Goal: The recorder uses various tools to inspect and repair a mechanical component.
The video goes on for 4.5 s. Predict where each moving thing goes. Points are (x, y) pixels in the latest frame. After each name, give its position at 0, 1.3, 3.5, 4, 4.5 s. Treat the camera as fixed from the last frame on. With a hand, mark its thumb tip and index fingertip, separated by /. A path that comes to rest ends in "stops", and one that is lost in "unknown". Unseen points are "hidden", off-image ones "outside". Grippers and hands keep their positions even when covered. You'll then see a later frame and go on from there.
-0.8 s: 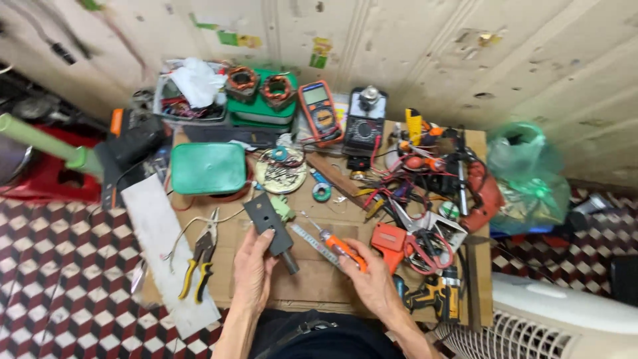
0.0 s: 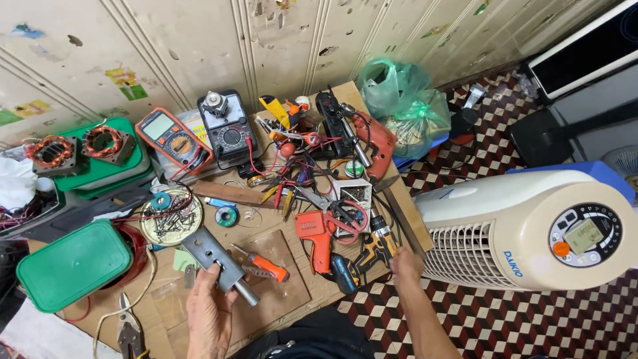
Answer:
dark grey metal plate with shaft: (215, 259) (221, 255) (142, 294) (141, 296) (159, 289)
yellow and black cordless drill: (372, 252) (400, 296) hidden hidden hidden
left hand: (213, 271)/(220, 262) (219, 264)/(223, 250) (153, 309)/(129, 284) (156, 311)/(131, 288) (168, 310)/(144, 286)
right hand: (399, 244)/(393, 246) (394, 294)/(391, 265) unknown

